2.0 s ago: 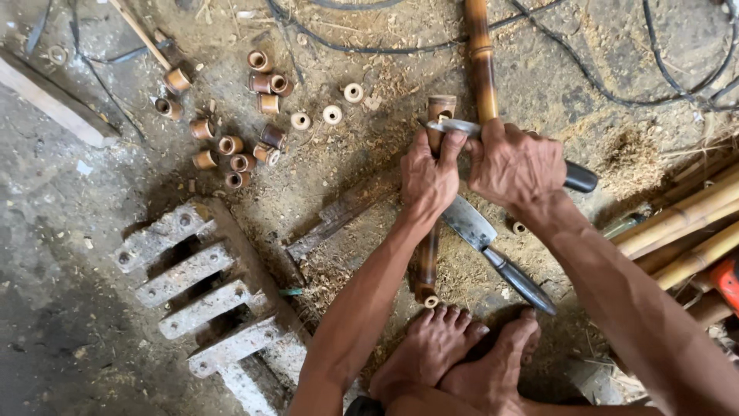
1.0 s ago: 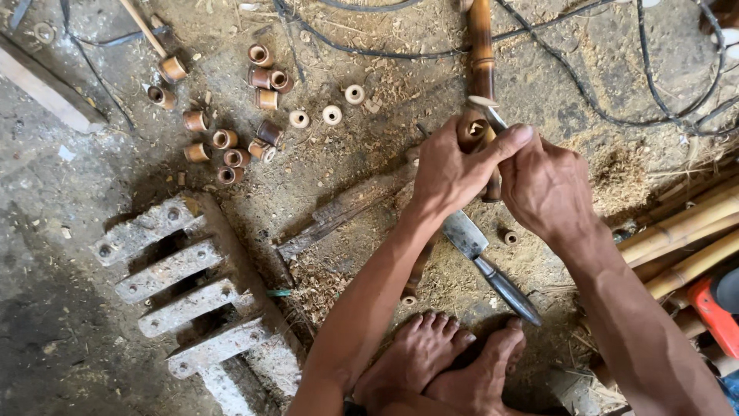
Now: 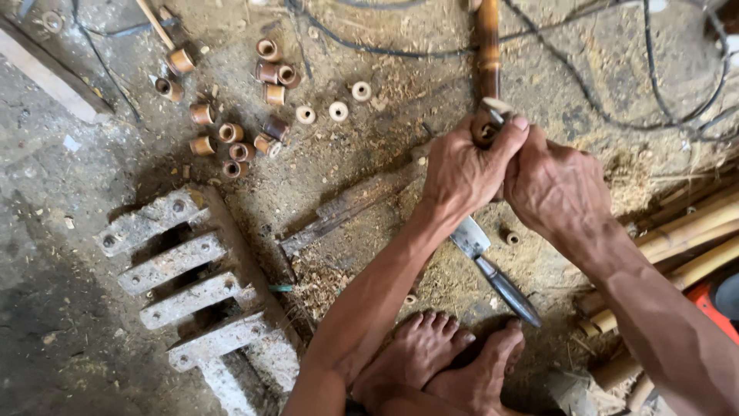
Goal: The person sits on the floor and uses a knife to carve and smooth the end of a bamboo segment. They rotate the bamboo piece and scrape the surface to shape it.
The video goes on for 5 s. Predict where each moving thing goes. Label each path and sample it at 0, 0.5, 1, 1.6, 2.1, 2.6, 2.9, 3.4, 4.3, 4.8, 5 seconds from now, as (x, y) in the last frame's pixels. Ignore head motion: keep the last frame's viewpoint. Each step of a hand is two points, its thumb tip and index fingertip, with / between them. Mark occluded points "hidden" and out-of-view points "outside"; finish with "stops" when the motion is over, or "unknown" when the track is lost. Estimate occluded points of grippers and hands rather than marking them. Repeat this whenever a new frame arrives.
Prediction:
short scorched bamboo tube with side hole: (453, 202) (451, 202) (455, 203) (450, 202) (433, 198) (436, 201) (431, 203) (437, 195) (424, 195) (426, 202) (426, 204)
carving knife with long dark handle: (543, 171) (552, 167) (552, 170) (553, 167) (552, 170) (537, 168) (519, 191) (508, 197) (519, 184) (518, 186) (514, 189)
left hand: (516, 128)/(504, 143) (509, 124)/(503, 143) (528, 128)/(511, 142) (506, 123)/(497, 142) (498, 143)/(491, 133) (490, 156)/(477, 163) (491, 141)/(484, 131) (505, 143)/(496, 139) (441, 100)/(458, 107) (504, 143)/(477, 127) (502, 147)/(473, 140)
right hand: (509, 145)/(523, 146) (525, 164)/(531, 154) (525, 146)/(538, 160) (512, 157)/(527, 163) (525, 133)/(515, 119) (499, 149)/(514, 106) (515, 139)/(499, 170) (492, 161)/(482, 176) (522, 158)/(496, 158) (492, 163)/(485, 152) (489, 172)/(489, 179)

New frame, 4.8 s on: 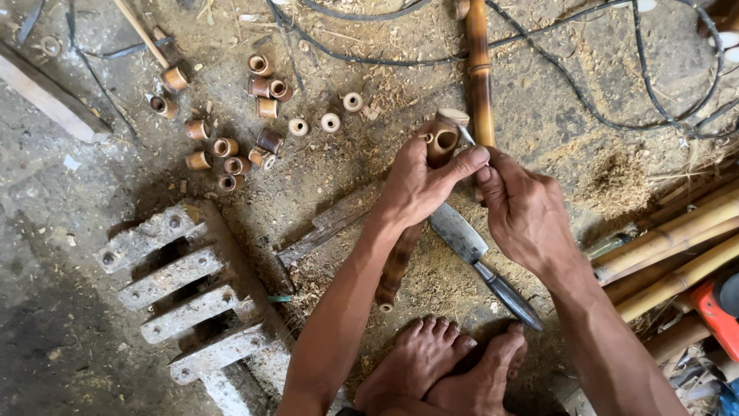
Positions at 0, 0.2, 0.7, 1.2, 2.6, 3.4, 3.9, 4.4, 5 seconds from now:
short scorched bamboo tube with side hole: (417, 214) (417, 215) (420, 215) (419, 213) (429, 211) (419, 217) (422, 219) (426, 219) (405, 233)
carving knife with long dark handle: (508, 194) (505, 197) (507, 197) (528, 187) (578, 183) (552, 203) (566, 201) (554, 198) (505, 243)
left hand: (490, 153)/(466, 136) (490, 157)/(463, 149) (494, 147)/(465, 147) (491, 158)/(459, 139) (481, 155)/(458, 137) (477, 168)/(452, 149) (477, 163)/(451, 146) (481, 163)/(459, 156) (431, 190)/(418, 194)
right hand: (481, 172)/(475, 160) (480, 181)/(480, 187) (484, 177)/(484, 185) (497, 159)/(486, 169) (542, 163)/(554, 193) (495, 186)/(484, 137) (494, 179)/(495, 136) (496, 189)/(473, 187) (484, 218)/(488, 216)

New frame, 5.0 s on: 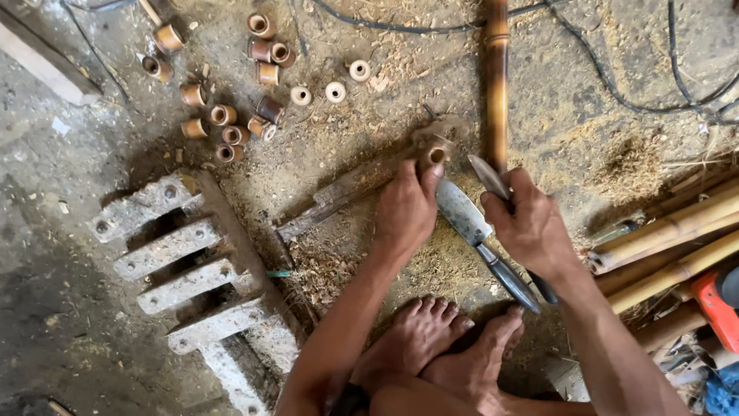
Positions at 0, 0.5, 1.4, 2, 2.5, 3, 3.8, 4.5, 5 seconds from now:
carving knife with long dark handle: (514, 229) (501, 220) (532, 185) (537, 169) (536, 171) (486, 214) (480, 209) (487, 208) (515, 191)
right hand: (494, 202)/(498, 200) (475, 193)/(474, 203) (466, 162)/(486, 176) (452, 159)/(476, 182) (456, 154)/(480, 173) (451, 179)/(464, 188) (440, 174)/(452, 191) (443, 175)/(455, 191) (464, 177)/(474, 187)

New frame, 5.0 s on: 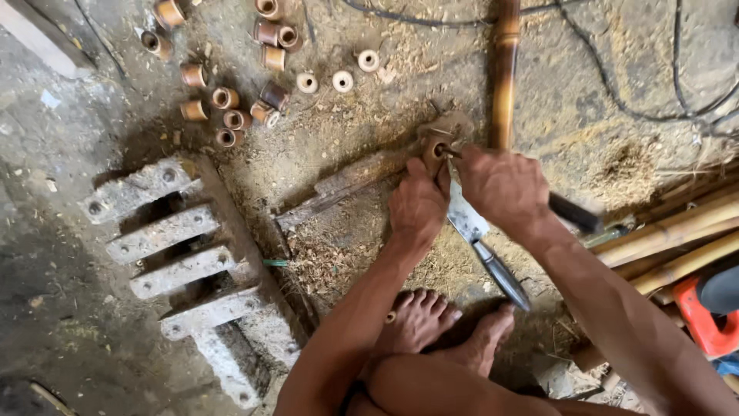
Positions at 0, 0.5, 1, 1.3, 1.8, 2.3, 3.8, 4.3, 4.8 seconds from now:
carving knife with long dark handle: (522, 188) (541, 161) (549, 158) (541, 152) (544, 151) (500, 193) (542, 169) (516, 188) (542, 170)
right hand: (471, 171)/(481, 181) (471, 161)/(478, 162) (461, 149)/(482, 159) (477, 155)/(481, 158) (477, 157)/(486, 161) (448, 162)/(465, 178) (470, 163)/(480, 164) (453, 161)/(470, 172) (475, 157)/(485, 169)

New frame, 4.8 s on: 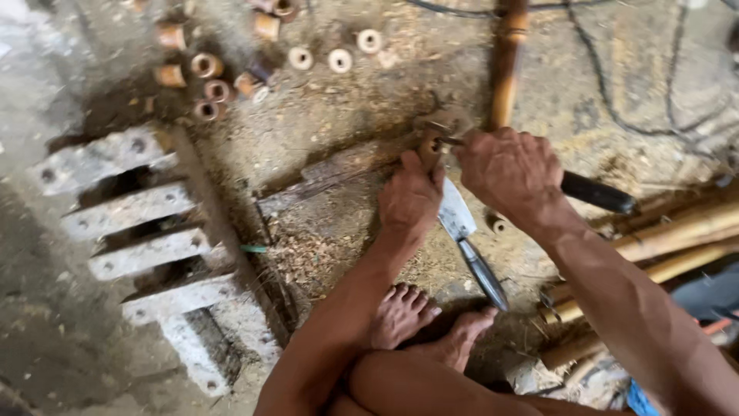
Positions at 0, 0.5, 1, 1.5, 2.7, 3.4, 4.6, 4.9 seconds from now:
short scorched bamboo tube with side hole: (410, 210) (411, 211) (412, 207) (410, 207) (450, 217) (436, 217) (451, 211) (445, 213)
carving knife with long dark handle: (537, 173) (537, 167) (529, 174) (524, 186) (527, 248) (537, 262) (554, 240) (544, 240)
left hand: (442, 167)/(418, 169) (447, 161)/(419, 166) (447, 163)/(424, 172) (448, 165)/(420, 171) (492, 189)/(483, 160) (485, 170)/(464, 167) (501, 182)/(483, 167) (487, 184)/(456, 184)
right hand: (472, 154)/(480, 168) (467, 161)/(470, 154) (465, 157)/(471, 159) (470, 171)/(472, 179) (496, 225)/(494, 189) (506, 205)/(495, 186) (514, 201)/(507, 180) (529, 215)/(523, 166)

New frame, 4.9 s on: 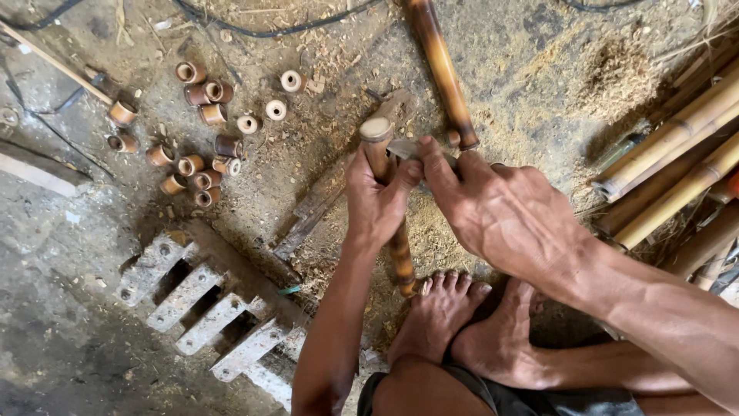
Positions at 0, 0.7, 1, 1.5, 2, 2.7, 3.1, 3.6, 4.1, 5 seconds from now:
short scorched bamboo tube with side hole: (391, 208) (392, 208) (389, 209) (388, 212) (377, 206) (383, 205) (384, 203) (390, 203) (395, 203) (398, 204)
carving knife with long dark handle: (485, 196) (492, 224) (484, 201) (491, 210) (470, 220) (470, 192) (477, 197) (479, 200) (490, 193) (497, 186)
left hand: (418, 164)/(392, 178) (400, 156)/(405, 159) (412, 172)/(406, 167) (408, 163)/(402, 164) (387, 163)/(386, 151) (405, 156)/(403, 154) (401, 155)/(401, 146) (405, 162)/(410, 157) (426, 169)/(425, 151) (421, 150)/(418, 144)
right hand: (462, 178)/(428, 137) (415, 173)/(410, 191) (429, 184)/(419, 150) (420, 173)/(412, 165) (420, 185)/(411, 197) (430, 176)/(417, 136) (417, 165)/(402, 158) (437, 177)/(418, 159) (456, 177)/(441, 131) (450, 175)/(439, 145)

